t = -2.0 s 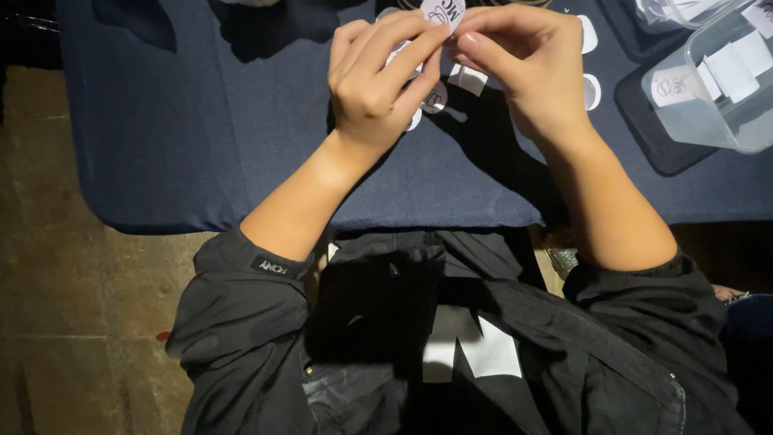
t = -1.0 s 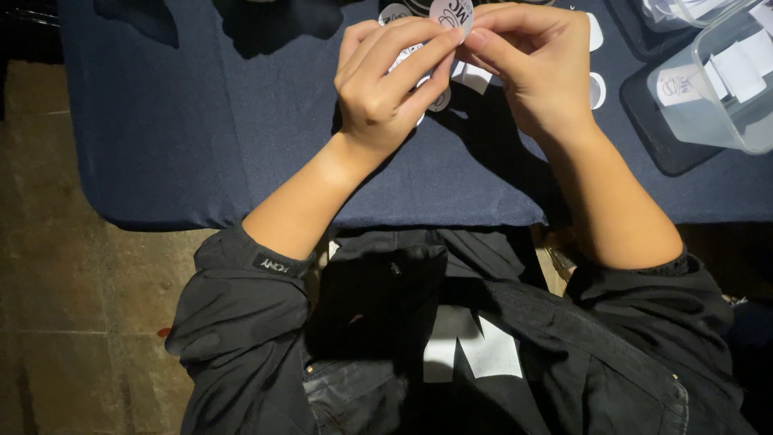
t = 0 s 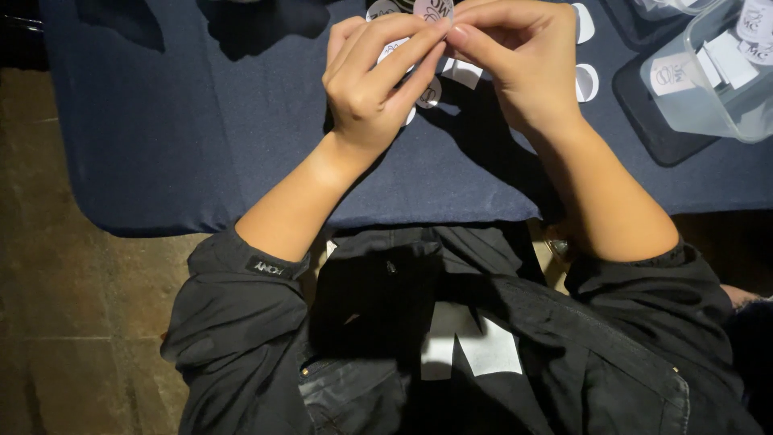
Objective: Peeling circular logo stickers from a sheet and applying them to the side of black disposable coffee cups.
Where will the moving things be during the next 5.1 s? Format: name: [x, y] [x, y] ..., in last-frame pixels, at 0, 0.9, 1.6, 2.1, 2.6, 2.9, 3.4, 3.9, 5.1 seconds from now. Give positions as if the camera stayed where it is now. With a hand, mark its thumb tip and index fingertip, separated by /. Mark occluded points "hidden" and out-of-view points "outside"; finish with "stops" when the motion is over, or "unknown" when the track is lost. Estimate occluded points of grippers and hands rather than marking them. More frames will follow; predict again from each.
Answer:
round white MC Coffee logo sticker: [434, 8] [432, 11] [433, 9] [429, 11] [428, 10] [432, 13] [438, 13] [438, 14] [448, 16]
right hand: [445, 29]/[445, 26] [446, 31]/[447, 31] [442, 30]/[447, 28] [441, 28]/[445, 28] [443, 32]/[445, 29] [445, 35]/[447, 35] [451, 40]/[452, 38] stops

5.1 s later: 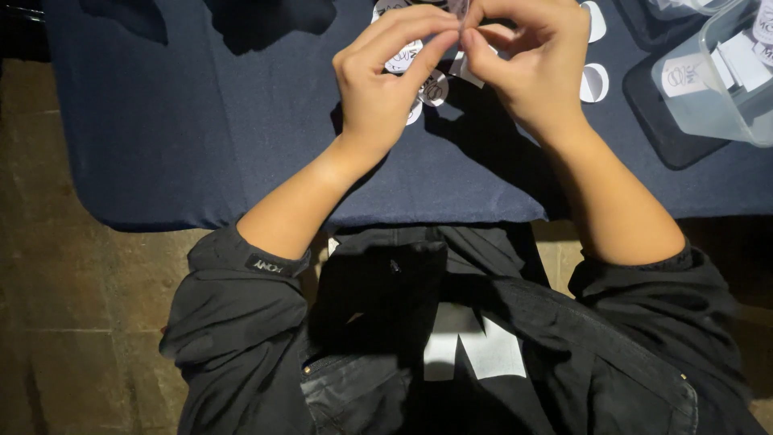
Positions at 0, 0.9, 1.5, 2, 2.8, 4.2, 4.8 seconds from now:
round white MC Coffee logo sticker: [460, 11] [455, 26] [443, 42] [545, 53] [507, 125] stops
round white MC Coffee logo sticker: hidden hidden hidden hidden [442, 30] [435, 10] [445, 17]
left hand: [452, 32]/[452, 26] [419, 24]/[438, 20] [446, 53]/[442, 15] [427, 32]/[408, 29] [430, 37]/[432, 38] [437, 36]/[446, 23] [453, 53]/[452, 37]
right hand: [462, 26]/[466, 35] [474, 11]/[490, 8] [451, 31]/[456, 21] [553, 63]/[592, 42] [488, 43]/[487, 43] [463, 28]/[461, 32] [458, 41]/[460, 35]

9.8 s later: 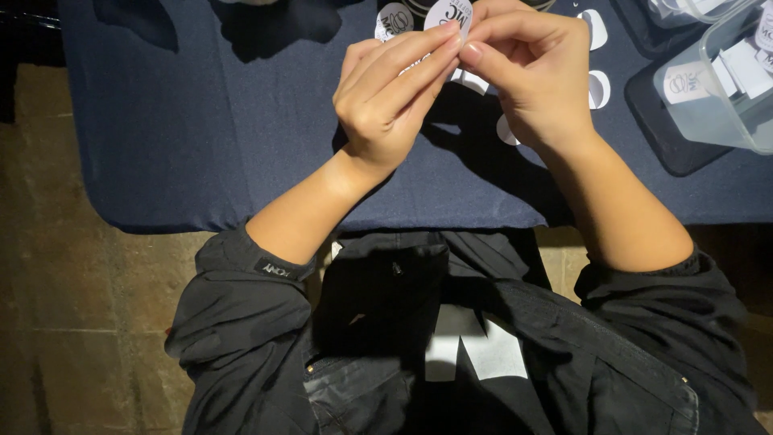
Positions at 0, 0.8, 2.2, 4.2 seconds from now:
round white MC Coffee logo sticker: [448, 18] [457, 24] [446, 57] hidden
left hand: [451, 53]/[458, 44] [460, 63]/[463, 49] [426, 51]/[431, 37] unknown

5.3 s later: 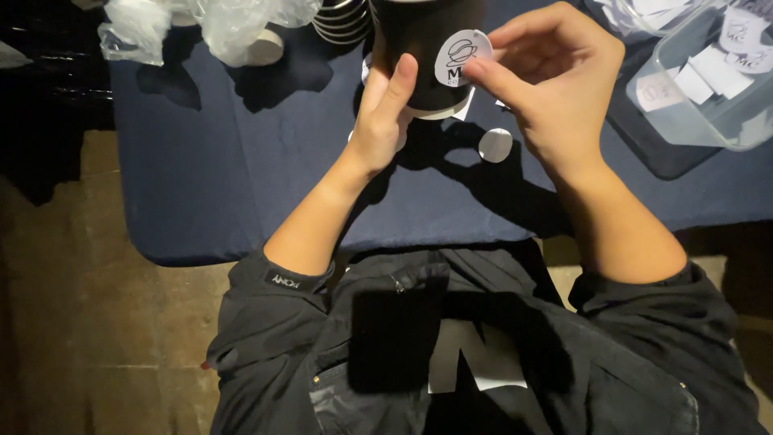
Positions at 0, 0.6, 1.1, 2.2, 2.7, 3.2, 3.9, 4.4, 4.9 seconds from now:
round white MC Coffee logo sticker: [463, 58] [452, 65] [457, 69] [427, 60] [424, 63] [440, 72] [483, 139] [440, 69] hidden
stack of black paper coffee cups: [429, 36] [418, 44] [415, 34] [379, 30] [385, 30] [416, 32] [660, 48] [450, 129] [401, 93]
black paper coffee cup: [431, 56] [422, 61] [418, 66] [396, 62] [400, 63] [417, 67] [499, 100] [417, 64] hidden
left hand: [408, 58]/[417, 8] [438, 66]/[411, 20] [442, 73]/[391, 16] [410, 77]/[367, 33] [409, 71]/[378, 23] [431, 72]/[402, 15] [471, 124]/[464, 64] [397, 99]/[387, 64] [392, 69]/[379, 35]
right hand: [460, 59]/[494, 44] [465, 57]/[482, 46] [465, 64]/[474, 51] [424, 78]/[469, 74] [513, 8]/[523, 14] [609, 4]/[630, 18] [611, 39]/[598, 9] [438, 154]/[482, 22] [500, 140]/[497, 122]

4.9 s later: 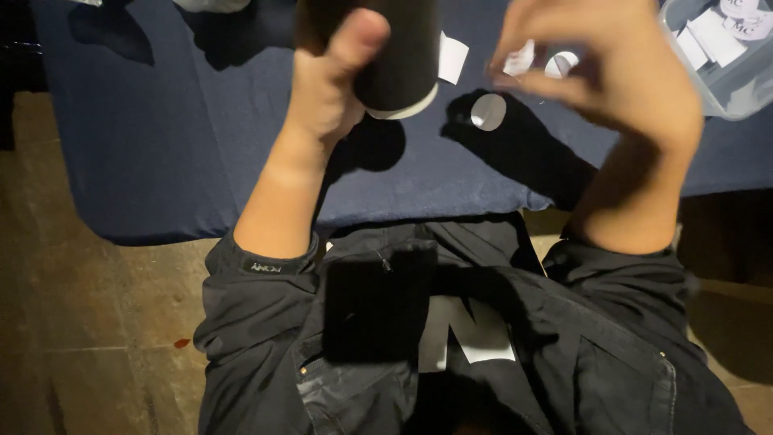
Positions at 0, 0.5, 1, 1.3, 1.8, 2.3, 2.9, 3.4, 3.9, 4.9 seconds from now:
round white MC Coffee logo sticker: [488, 112] [474, 89] outside outside [492, 34] [467, 23] [450, 30] [442, 30] [422, 19] [420, 37]
stack of black paper coffee cups: [386, 51] [383, 50] [406, 39] [421, 33] [422, 27] [418, 29] [414, 33] [405, 31] [391, 26] [393, 33]
left hand: [377, 20]/outside [362, 41]/outside [407, 51]/outside [386, 16]/outside [412, 19]/outside [399, 15]/outside [401, 24]/outside [432, 37]/outside [416, 29]/outside [397, 40]/outside
right hand: [492, 108]/[490, 87] [478, 76]/[486, 75] [544, 18]/outside [530, 33]/outside [524, 50]/[509, 23] [460, 13]/outside [447, 22]/[509, 1] [463, 15]/[487, 0] outside unknown

